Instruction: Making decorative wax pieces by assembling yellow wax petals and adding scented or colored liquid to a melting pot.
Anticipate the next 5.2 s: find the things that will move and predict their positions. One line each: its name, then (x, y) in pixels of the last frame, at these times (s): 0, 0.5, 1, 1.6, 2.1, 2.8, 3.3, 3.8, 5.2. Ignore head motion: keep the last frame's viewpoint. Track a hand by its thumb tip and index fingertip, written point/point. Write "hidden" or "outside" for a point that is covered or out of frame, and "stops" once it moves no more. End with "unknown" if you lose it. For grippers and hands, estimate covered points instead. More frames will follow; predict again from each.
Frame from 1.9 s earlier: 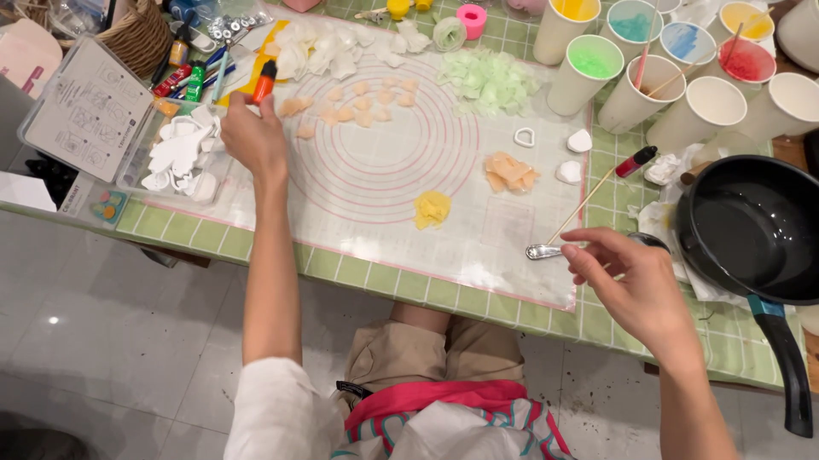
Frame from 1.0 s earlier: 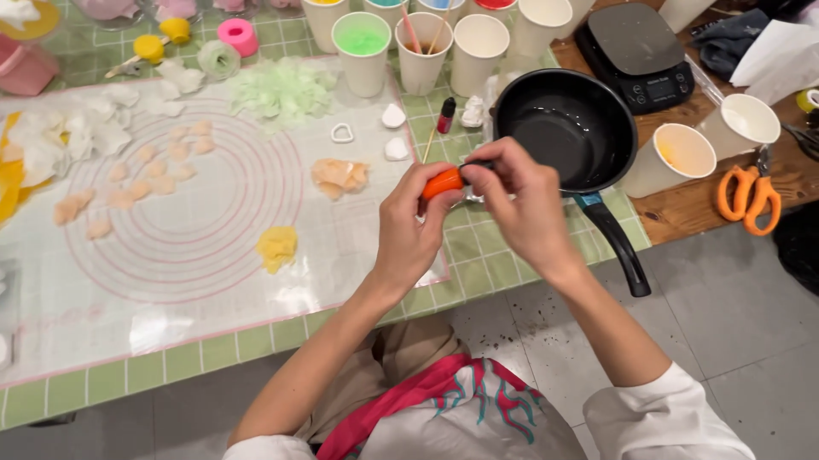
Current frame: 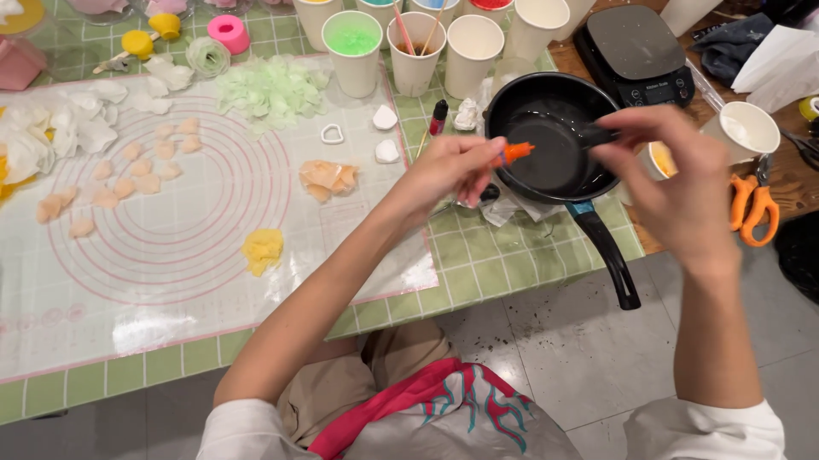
small orange dye bottle: (511, 153) (546, 108) (547, 104) (548, 104) (548, 104) (540, 105) stops
black bottle cap: (596, 134) (617, 143) (600, 152) (590, 148) stops
left hand: (498, 140)/(503, 171) (568, 116)/(546, 115) (568, 113)/(546, 109) (569, 112)/(547, 109) (570, 112)/(547, 107) (562, 106)/(540, 112) stops
right hand: (594, 157)/(602, 128) (616, 156)/(627, 132) (599, 165)/(608, 143) (587, 162)/(599, 140) stops

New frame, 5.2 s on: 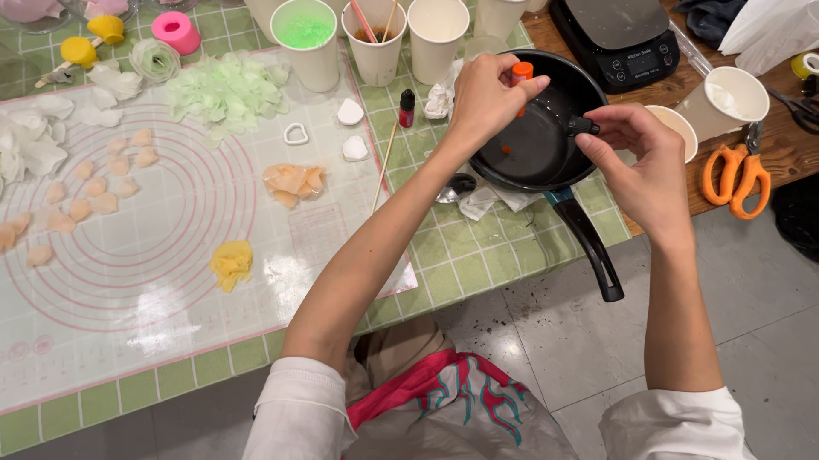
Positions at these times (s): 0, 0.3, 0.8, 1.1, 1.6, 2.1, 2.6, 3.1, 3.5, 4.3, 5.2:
small orange dye bottle: (522, 80) (523, 81) (521, 64) (510, 84) (463, 180) (437, 208) (396, 185) stops
black bottle cap: (582, 125) (584, 124) (583, 117) (559, 97) (495, 167) (457, 202) (397, 172) stops
metal spoon: (445, 194) (445, 194) (445, 194) (445, 194) (445, 194) (445, 194) (445, 194) (425, 190) (430, 137) (499, 116) (508, 103)
left hand: (545, 79)/(520, 88) (545, 81)/(521, 90) (538, 53)/(527, 74) (506, 68)/(519, 81) (470, 188)/(473, 164) (447, 222)/(445, 188) (393, 194)/(390, 166) (395, 219)/(388, 217) (379, 169)/(370, 167) (456, 106)/(458, 95) (478, 97)/(479, 82)
right hand: (579, 139)/(590, 116) (581, 139)/(591, 114) (580, 131)/(590, 107) (558, 112)/(570, 86) (523, 130)/(507, 141) (461, 219)/(458, 191) (429, 228)/(427, 218) (449, 217)/(444, 213) (443, 218)/(440, 215) stops

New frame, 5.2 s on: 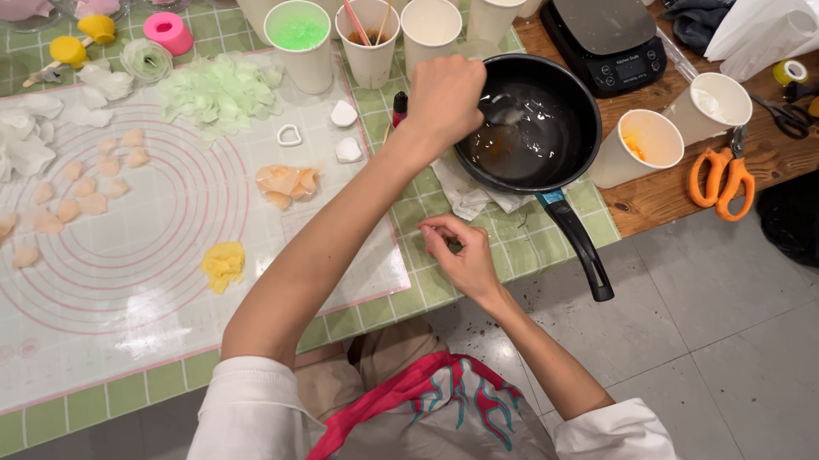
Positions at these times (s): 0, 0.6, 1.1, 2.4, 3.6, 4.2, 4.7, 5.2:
metal spoon: (494, 112) (495, 136) (490, 160) (479, 150) (468, 134) (488, 149) (489, 136) (482, 165)
left hand: (465, 105)/(465, 90) (469, 119)/(474, 117) (467, 133)/(469, 125) (442, 110)/(444, 104) (432, 108)/(431, 101) (449, 108)/(450, 103) (463, 112)/(464, 109) (454, 126)/(452, 114)

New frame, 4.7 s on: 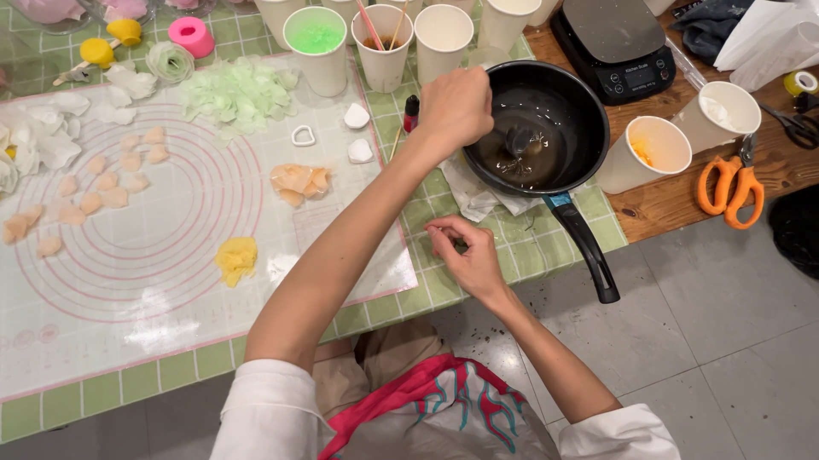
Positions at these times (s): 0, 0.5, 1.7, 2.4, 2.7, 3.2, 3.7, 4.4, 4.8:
metal spoon: (503, 133) (497, 159) (492, 136) (494, 108) (501, 145) (504, 132) (512, 142) (492, 141) (499, 147)
left hand: (477, 115)/(478, 113) (468, 128)/(466, 117) (466, 107)/(465, 88) (473, 102)/(472, 84) (472, 116)/(473, 105) (476, 116)/(478, 106) (483, 124)/(487, 119) (471, 115)/(473, 101) (475, 117)/(475, 102)

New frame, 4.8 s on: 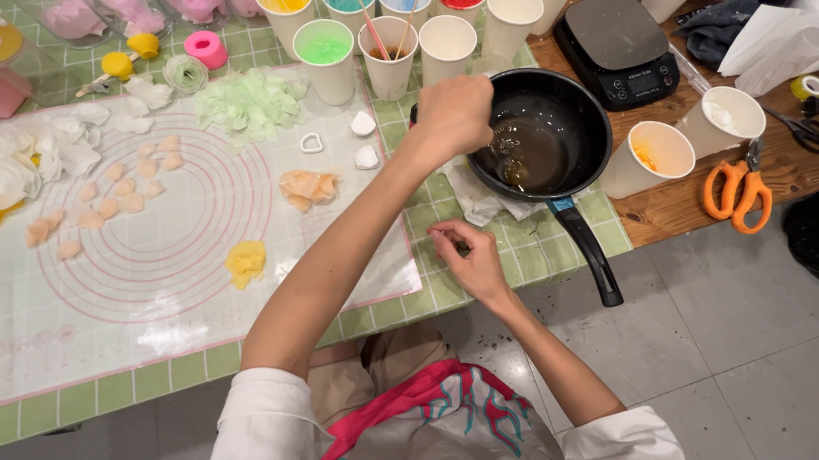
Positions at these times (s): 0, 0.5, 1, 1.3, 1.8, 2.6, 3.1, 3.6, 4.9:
black saucepan: (539, 134) (539, 134) (539, 134) (539, 134) (539, 134) (539, 134) (535, 133) (533, 114) (226, 109)
metal spoon: (498, 155) (493, 152) (493, 108) (497, 94) (498, 96) (502, 141) (503, 106) (500, 98) (154, 135)
left hand: (474, 125)/(474, 111) (469, 128)/(469, 112) (466, 97)/(467, 85) (468, 74)/(470, 68) (477, 69)/(487, 62) (461, 109)/(468, 106) (469, 82)/(474, 76) (453, 75)/(460, 70) (70, 179)/(78, 173)
right hand: (436, 235)/(432, 233) (434, 238)/(431, 233) (449, 217)/(441, 224) (430, 226)/(429, 219) (434, 217)/(433, 209) (622, 217)/(586, 234) (587, 216)/(551, 234) (582, 208)/(565, 228) (329, 178)/(323, 206)

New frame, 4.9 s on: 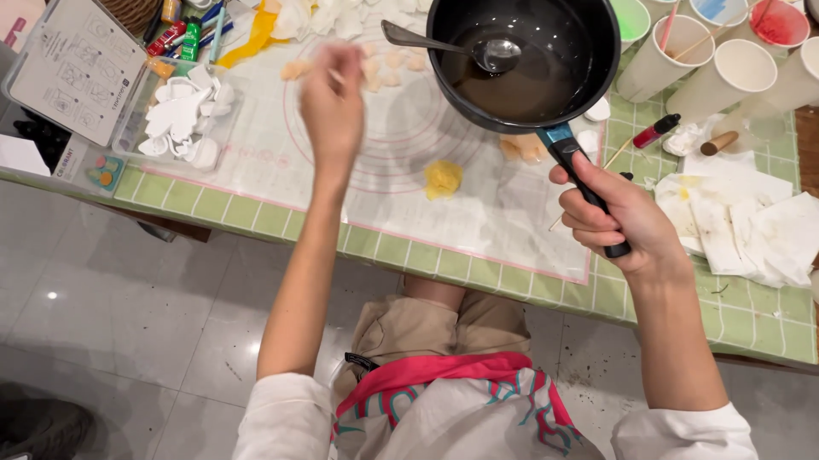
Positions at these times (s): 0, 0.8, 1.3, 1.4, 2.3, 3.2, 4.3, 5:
black saucepan: (523, 51) (554, 55) (562, 55) (563, 56) (560, 61) (555, 65) stops
metal spoon: (458, 49) (486, 55) (493, 53) (493, 54) (493, 62) (489, 69) stops
left hand: (366, 57)/(371, 55) (428, 160)/(435, 150) (427, 167)/(441, 153) (427, 166)/(438, 152) (426, 178)/(446, 166) (423, 200)/(442, 186) (432, 199)/(436, 176) (434, 190)/(423, 182)
right hand: (584, 158)/(562, 181) (609, 165)/(591, 192) (619, 167)/(595, 195) (620, 168)/(597, 196) (615, 173)/(592, 198) (612, 180)/(592, 204) stops

